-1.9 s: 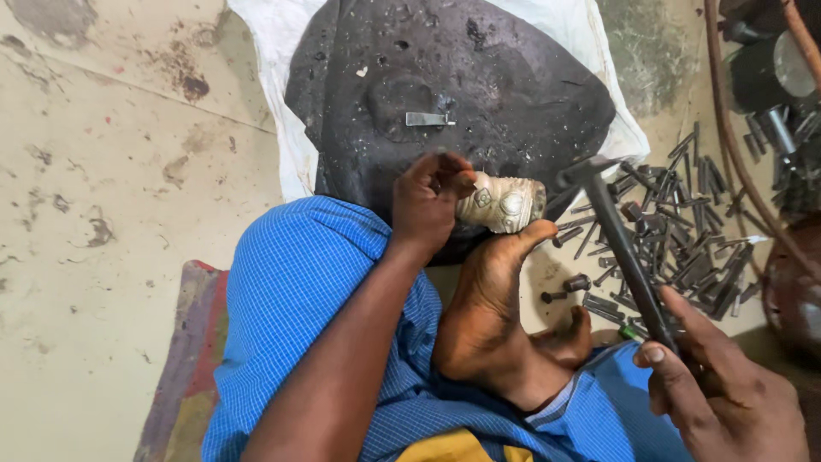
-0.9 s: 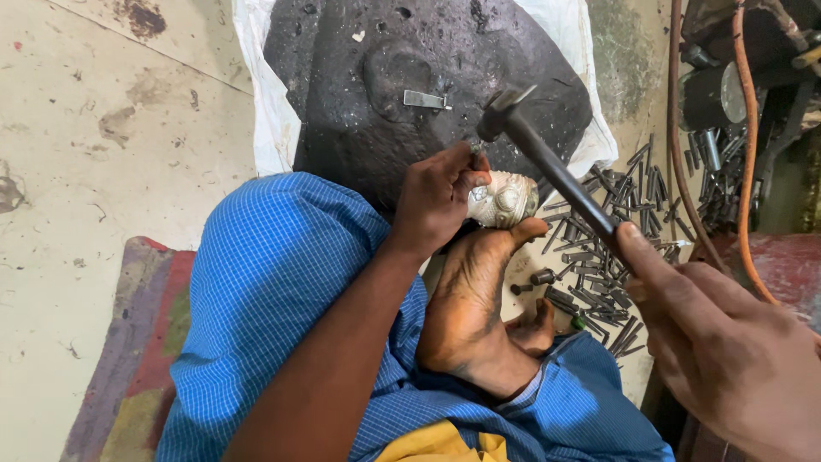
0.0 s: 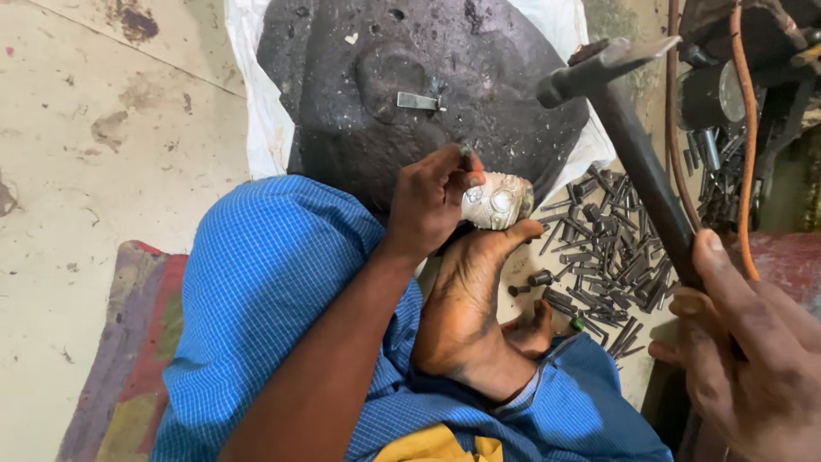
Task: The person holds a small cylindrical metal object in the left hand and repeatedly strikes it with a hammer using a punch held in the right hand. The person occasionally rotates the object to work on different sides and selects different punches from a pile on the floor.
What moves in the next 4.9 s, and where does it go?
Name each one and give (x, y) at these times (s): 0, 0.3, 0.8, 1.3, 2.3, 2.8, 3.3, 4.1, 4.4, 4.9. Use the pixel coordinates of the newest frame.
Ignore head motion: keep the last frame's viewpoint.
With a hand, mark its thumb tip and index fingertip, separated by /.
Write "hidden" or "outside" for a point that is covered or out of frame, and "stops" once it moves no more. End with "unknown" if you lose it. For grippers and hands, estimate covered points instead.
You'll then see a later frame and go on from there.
dark-handled metal hammer: (648, 173) (658, 169) (568, 205) (577, 209) (553, 207) (636, 209) (634, 206) (568, 206) (574, 203) (552, 212)
thin steel punch: (467, 159) (475, 169) (477, 169) (475, 165) (478, 166) (479, 171) stops
left hand: (484, 171)/(472, 171) (483, 181)/(475, 179) (486, 183)/(477, 180) (474, 185)/(481, 176) (487, 179)/(486, 171) (464, 197)/(482, 182) (465, 199)/(486, 184) (463, 202)/(481, 183) (469, 195)/(482, 178) (482, 183)/(481, 174)
right hand: (698, 308)/(709, 241) (702, 309)/(716, 240) (645, 332)/(637, 262) (635, 324)/(637, 258) (622, 316)/(605, 246) (669, 322)/(687, 265) (679, 331)/(698, 273) (636, 311)/(631, 242) (628, 300)/(631, 230) (615, 317)/(600, 243)

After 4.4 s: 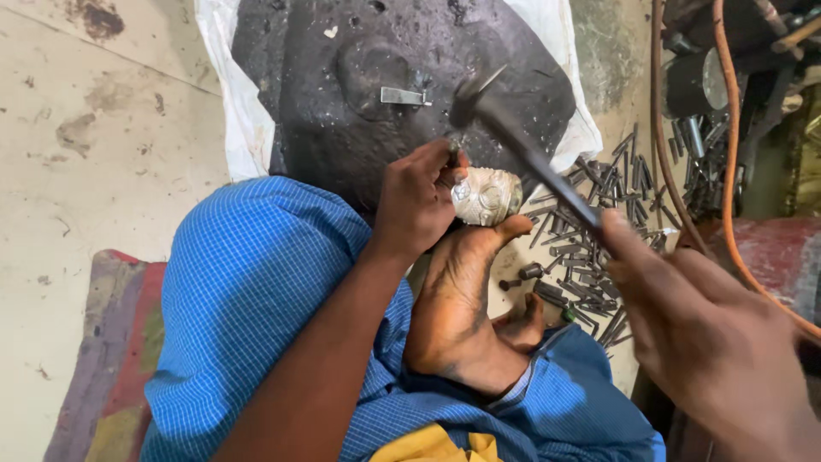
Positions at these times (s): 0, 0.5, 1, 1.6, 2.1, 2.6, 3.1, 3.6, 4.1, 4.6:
dark-handled metal hammer: (554, 182) (532, 193) (623, 180) (541, 207) (652, 180) (651, 165) (572, 180) (586, 281) (579, 275) (611, 254)
thin steel punch: (454, 154) (453, 155) (452, 161) (458, 158) (446, 156) (449, 153) (442, 149) (436, 158) (510, 155) (520, 167)
left hand: (446, 178)/(458, 160) (459, 165)/(457, 155) (447, 181)/(465, 161) (448, 182)/(469, 164) (469, 161)/(464, 158) (466, 163)/(459, 161) (462, 158)/(459, 154) (450, 160)/(448, 153) (511, 174)/(503, 168) (513, 180)/(513, 172)
right hand: (612, 283)/(614, 209) (599, 301)/(581, 224) (666, 290)/(682, 227) (590, 302)/(592, 243) (686, 302)/(709, 243) (693, 293)/(723, 211) (620, 273)/(622, 213) (566, 325)/(584, 297) (568, 314)/(591, 282) (597, 306)/(622, 267)

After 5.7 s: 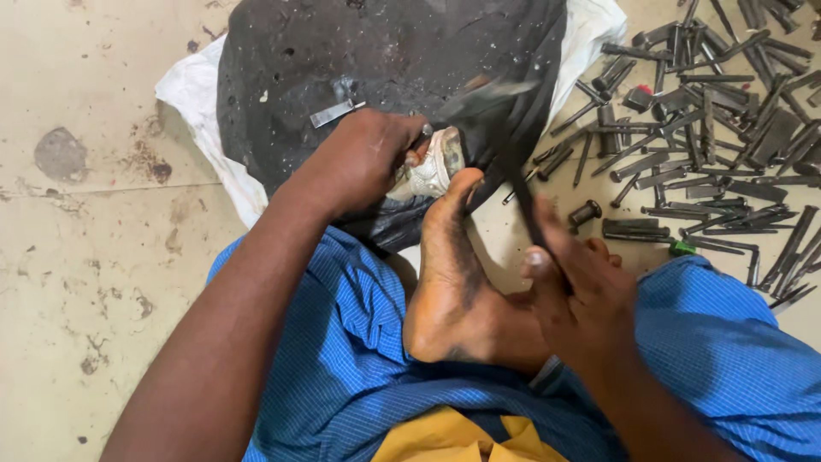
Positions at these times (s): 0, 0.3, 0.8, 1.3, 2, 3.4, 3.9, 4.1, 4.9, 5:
dark-handled metal hammer: (520, 186) (540, 184) (566, 182) (533, 197) (594, 175) (524, 169) (503, 179) (515, 174) (558, 249) (558, 249)
thin steel punch: (422, 137) (421, 138) (356, 113) (385, 135) (398, 142) (424, 125) (423, 122) (427, 121) (285, 130) (299, 129)
left hand: (405, 157)/(410, 147) (407, 158)/(409, 154) (386, 125)/(373, 122) (399, 155)/(389, 152) (400, 157)/(390, 150) (411, 147)/(403, 135) (403, 149)/(403, 136) (415, 149)/(415, 134) (294, 120)/(296, 119) (307, 119)/(312, 122)
right hand: (531, 255)/(538, 207) (537, 252)/(541, 207) (561, 245)/(580, 189) (545, 260)/(554, 210) (572, 261)/(601, 205) (540, 235)/(549, 192) (533, 235)/(541, 183) (535, 227)/(545, 175) (631, 233)/(649, 212) (655, 228)/(663, 220)

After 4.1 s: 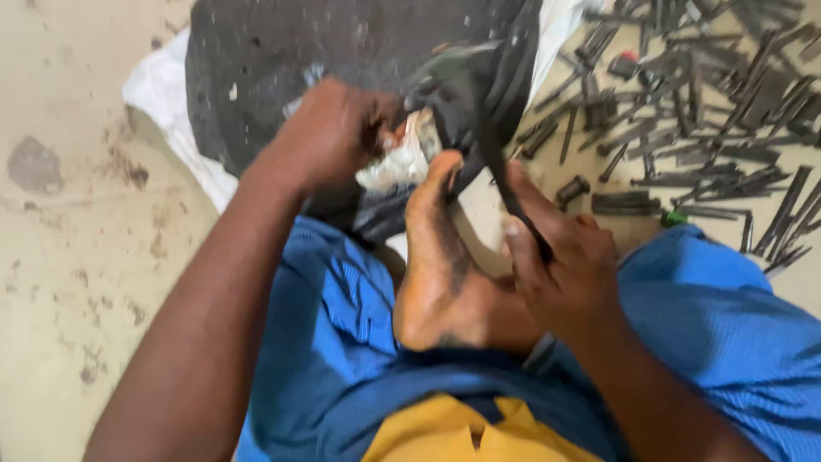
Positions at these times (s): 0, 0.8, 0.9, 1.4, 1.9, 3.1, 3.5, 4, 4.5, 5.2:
dark-handled metal hammer: (494, 160) (547, 230) (547, 230) (547, 230) (547, 230) (547, 212) (602, 159) (539, 85) (436, 106) (441, 131)
engraved silver cylindrical piece: (402, 154) (402, 154) (402, 154) (399, 148) (389, 158) (368, 178) stops
thin steel punch: (399, 113) (258, 131) (273, 128) (347, 171) (347, 168) (292, 144) (315, 148) (325, 122) (333, 125) (340, 139)
left hand: (389, 142)/(387, 127) (267, 120)/(269, 118) (280, 118)/(286, 120) (358, 166)/(371, 170) (354, 160)/(359, 164) (299, 146)/(297, 130) (332, 142)/(326, 141) (345, 135)/(338, 128) (343, 139)/(335, 132) (347, 151)/(334, 139)
right hand: (511, 217)/(517, 164) (615, 212)/(633, 189) (641, 204)/(650, 195) (590, 201)/(594, 202) (406, 188)/(410, 111) (499, 227)/(523, 163) (554, 199)/(551, 182) (513, 185)/(505, 94) (443, 201)/(390, 130) (421, 220)/(357, 162)

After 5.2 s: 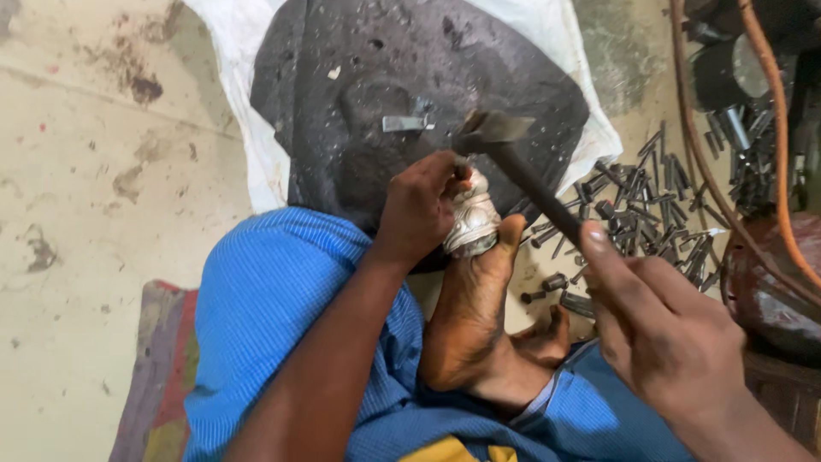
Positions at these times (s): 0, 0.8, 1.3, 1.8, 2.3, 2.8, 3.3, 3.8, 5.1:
dark-handled metal hammer: (549, 205) (587, 234) (622, 222) (641, 186) (569, 183) (582, 172) (604, 165) (619, 192) (531, 295)
thin steel punch: (460, 171) (449, 174) (457, 171) (455, 174) (464, 164) (478, 154) (494, 153) (504, 159) (493, 171)
left hand: (455, 183)/(461, 169) (453, 182)/(458, 172) (450, 188)/(463, 171) (448, 189)/(463, 174) (457, 178)/(468, 167) (469, 172)/(475, 165) (483, 175)/(486, 165) (485, 177)/(494, 168) (487, 168)/(472, 175)
right hand: (582, 279)/(579, 219) (613, 305)/(635, 257) (630, 294)/(646, 228) (657, 275)/(690, 214) (604, 262)/(601, 198) (606, 240)/(598, 200) (624, 241)/(620, 192) (628, 250)/(643, 207) (517, 295)/(510, 278)

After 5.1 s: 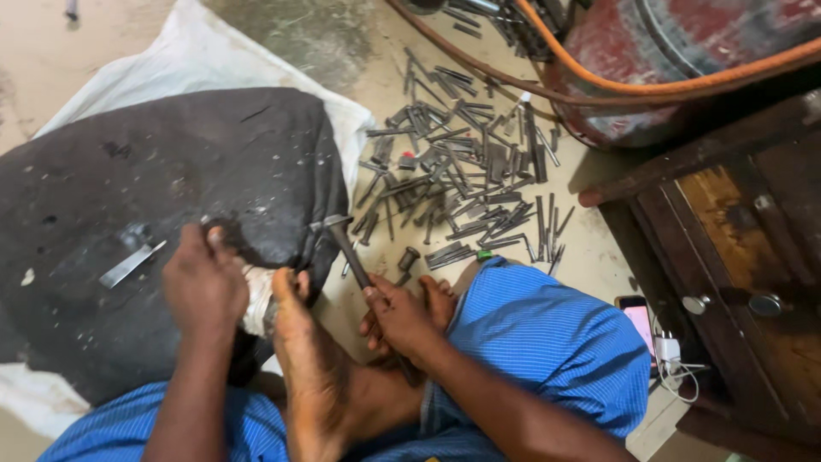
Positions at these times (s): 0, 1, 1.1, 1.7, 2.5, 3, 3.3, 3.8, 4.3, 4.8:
thin steel punch: (210, 236) (173, 265) (138, 262) (131, 291) (120, 331) stops
left hand: (217, 231)/(214, 245) (180, 252)/(187, 264) (146, 257)/(156, 265) (176, 270)/(182, 268) (255, 303)/(268, 298) (260, 304)/(270, 301) (267, 307)/(276, 303) (271, 308)/(277, 302) (261, 295)/(264, 291) (262, 296)/(262, 291)
right hand: (369, 292)/(365, 276) (383, 306)/(383, 277) (398, 309)/(398, 281) (538, 260)/(536, 249) (514, 198)/(509, 175) (477, 218)/(462, 184) (485, 208)/(477, 184) (501, 182)/(489, 158) (445, 161)/(418, 129) (459, 132)/(453, 125)

